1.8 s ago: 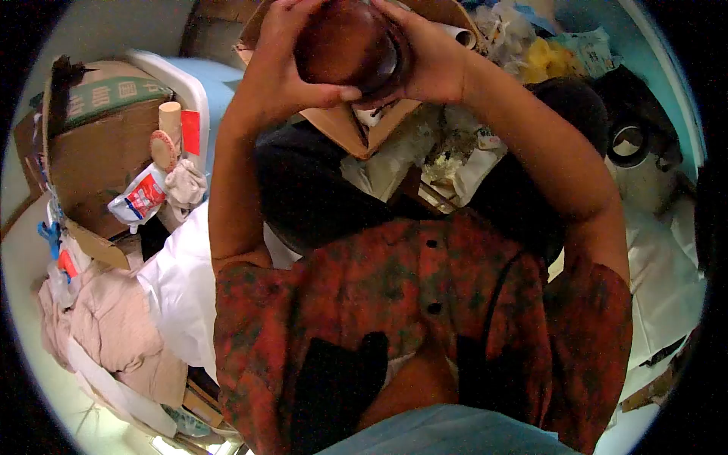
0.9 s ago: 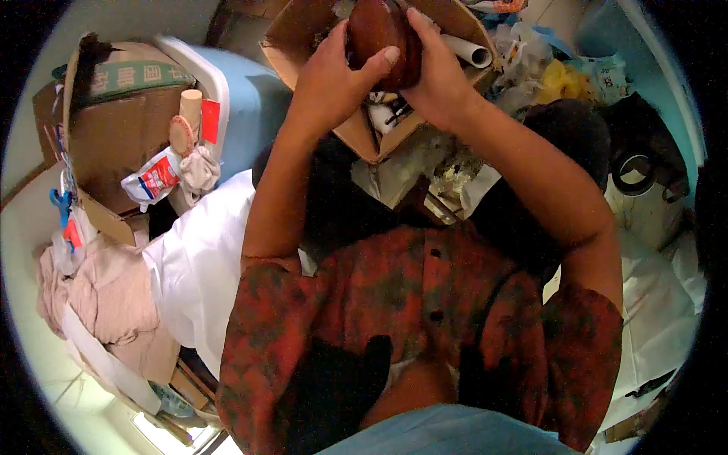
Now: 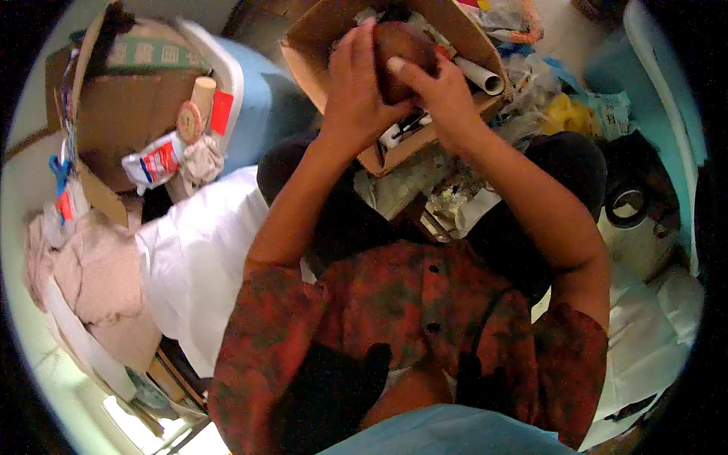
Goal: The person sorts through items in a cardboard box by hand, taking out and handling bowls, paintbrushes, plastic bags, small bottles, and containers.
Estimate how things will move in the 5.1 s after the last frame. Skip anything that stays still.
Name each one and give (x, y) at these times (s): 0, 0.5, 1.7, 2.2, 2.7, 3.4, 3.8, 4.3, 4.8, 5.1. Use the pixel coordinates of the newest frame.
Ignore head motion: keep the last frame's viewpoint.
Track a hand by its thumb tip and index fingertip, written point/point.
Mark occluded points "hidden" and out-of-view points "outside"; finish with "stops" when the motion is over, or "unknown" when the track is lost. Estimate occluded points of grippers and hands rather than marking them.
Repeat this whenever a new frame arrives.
dark wooden inkstone case base: (400, 66) (342, 68) (179, 179) (178, 187) stops
reddish-brown wooden case lid: (389, 59) (339, 64) (179, 177) (179, 185) stops
ink-stained white bowl: hidden hidden (373, 76) (373, 76) (380, 71) (390, 41) (428, 50) (457, 38) stops
round yogurt lid with yellow label: hidden hidden (377, 103) (377, 103) hidden hidden hidden hidden (391, 102) (377, 63)
left hand: (409, 101)/(371, 22) (310, 82)/(319, 71) (164, 178)/(164, 185) (393, 84)/(385, 84) (397, 80)/(387, 76) (393, 70)/(393, 60) (394, 68)/(397, 54) (394, 105)/(381, 93) (387, 98)/(383, 91) (367, 53)/(371, 56)
right hand: (399, 64)/(399, 53) (387, 60)/(380, 56) (425, 43)/(413, 43) (446, 18)/(436, 22) (456, 26)/(441, 24) (433, 50)/(425, 57) (453, 58)/(446, 55) (483, 47)/(480, 43) (483, 51)/(479, 49) (479, 52)/(475, 50)

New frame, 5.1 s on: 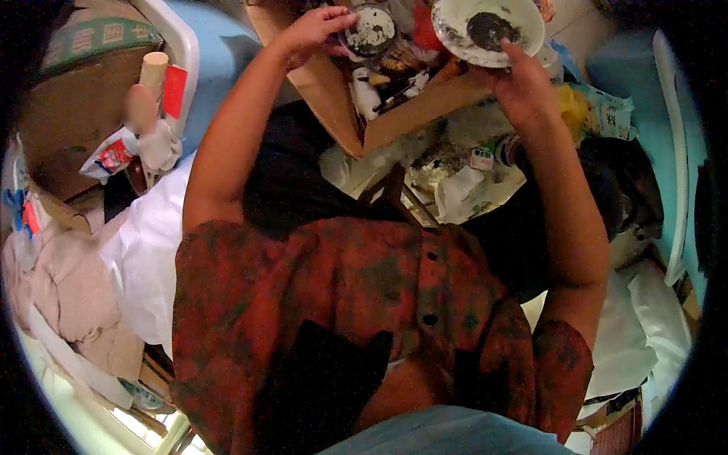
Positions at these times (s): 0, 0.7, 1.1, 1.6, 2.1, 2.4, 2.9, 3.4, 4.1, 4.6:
ink-stained white bowl: (488, 27) (437, 45) (444, 39) (443, 36) (406, 42) (415, 45) (432, 51) (428, 46) (501, 45) (503, 31)
round yogurt lid with yellow label: (369, 32) (426, 54) (439, 38) (436, 35) (408, 36) (415, 42) (419, 50) (335, 141) hidden hidden
gray-green paintbrush: hidden outside outside (459, 28) (455, 34) (466, 40) (480, 44) (485, 50) (537, 59) (544, 63)
left hand: (354, 17)/(358, 21) (403, 51)/(406, 28) (336, 29)/(358, 5) (388, 87)/(412, 60) (426, 99)/(428, 67) (413, 56)/(401, 23) (389, 51)/(382, 33) (330, 96)/(271, 87) (396, 94)/(400, 91) (412, 76)/(379, 51)
right hand: (501, 38)/(493, 32) (453, 61)/(445, 47) (461, 53)/(447, 50) (464, 47)/(447, 43) (449, 45)/(436, 40) (449, 56)/(437, 48) (457, 50)/(447, 41) (460, 42)/(455, 34) (538, 9)/(513, 6) (543, 2)/outside

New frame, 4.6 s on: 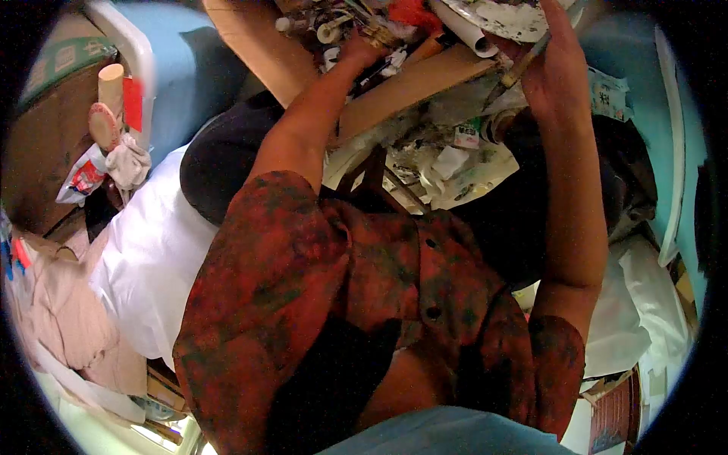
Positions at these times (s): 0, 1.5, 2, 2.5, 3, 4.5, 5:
ink-stained white bowl: (500, 11) (541, 22) (540, 19) (531, 18) (558, 37) (557, 77) (535, 81)
gray-green paintbrush: (541, 45) (557, 73) (568, 68) (566, 72) (602, 70) hidden hidden
gold and black ink jar: (381, 34) hidden (351, 11) (349, 0) outside (562, 75) (540, 81)
left hand: (389, 53)/(351, 29) (296, 5)/(295, 1) (369, 14)/(333, 11) (376, 23)/(341, 10) outside (401, 37)/(404, 7) (365, 15)/outside
right hand: outside (573, 31)/(554, 18) (573, 34)/(555, 21) (568, 31)/(546, 21) (589, 55)/(569, 42) (581, 93)/(560, 79) (518, 105)/(525, 105)

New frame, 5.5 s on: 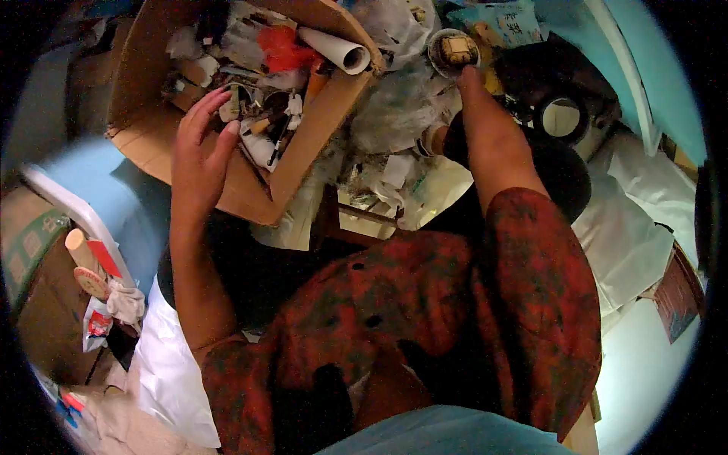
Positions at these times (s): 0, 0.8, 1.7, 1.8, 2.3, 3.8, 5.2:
ink-stained white bowl: (453, 52) (436, 65) stops
gold and black ink jar: (457, 49) (441, 62) stops
bundle of dark calligraphy brushes: hidden hidden hidden hidden (282, 109) (160, 158) (146, 191)
left hand: (231, 125)/(227, 93) (80, 168)/(77, 148) unknown
right hand: (458, 69)/(464, 71) (287, 36)/(284, 21) unknown

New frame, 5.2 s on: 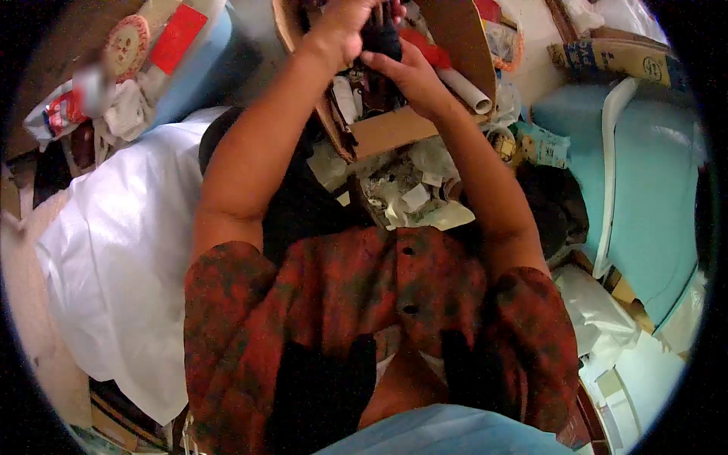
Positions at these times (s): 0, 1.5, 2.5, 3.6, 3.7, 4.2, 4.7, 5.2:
bundle of dark calligraphy brushes: (380, 34) (366, 47) (334, 19) (382, 30) (386, 31) (396, 36) (414, 37) (483, 114)
red plastic bag: (427, 48) (464, 164) (416, 179) stops
translucent white plastic bag: (403, 73) (403, 73) (402, 80) (524, 41) (499, 39) (471, 53) (460, 87) (399, 97)
left hand: outside outside outside (410, 5)/outside (417, 4)/outside (429, 33)/(422, 14) (436, 55)/(423, 17) (462, 144)/(479, 106)
right hand: (367, 57)/(365, 53) (461, 149)/(452, 143) (412, 82)/(404, 62) (477, 39)/(451, 30) (473, 39)/(447, 30) (477, 41)/(456, 34) (532, 65)/(518, 58) (384, 106)/(388, 96)

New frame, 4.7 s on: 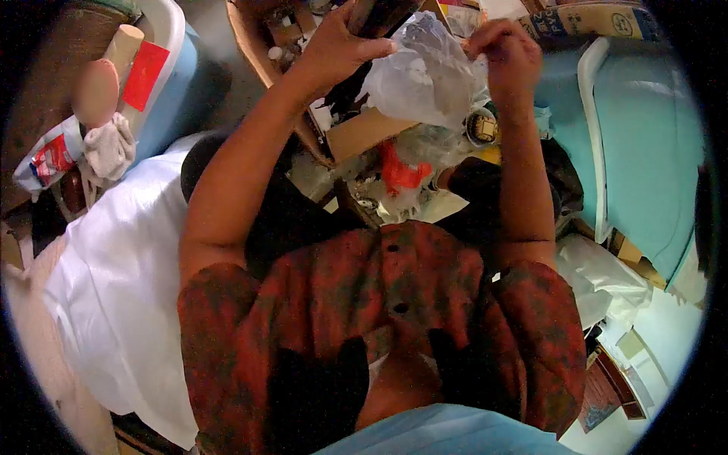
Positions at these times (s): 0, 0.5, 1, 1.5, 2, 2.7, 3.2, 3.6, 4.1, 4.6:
bundle of dark calligraphy brushes: (366, 34) (448, 98) (441, 102) (440, 106) (413, 59) (376, 50) (378, 49) (353, 33) (375, 39) (354, 32)
translucent white plastic bag: (421, 75) (355, 98) (345, 99) (386, 93) (450, 119) (491, 138) (496, 139) (511, 143) (440, 94) (497, 87)
left hand: (390, 48)/(372, 13) (432, 132)/(444, 91) (436, 139)/(447, 94) (438, 149)/(448, 109) (410, 92)/(406, 56) (395, 65)/(397, 42) (397, 59)/(399, 34) (378, 60)/(379, 24) (395, 70)/(399, 36) (385, 36)/(386, 31)
right hand: (490, 40)/(474, 35) (357, 107)/(360, 96) (346, 105)/(350, 94) (354, 105)/(360, 94) (368, 91)/(374, 83) (520, 89)/(457, 89) (492, 110)/(458, 101) (473, 154)/(462, 153) (359, 32)/(358, 17) (434, 13)/outside

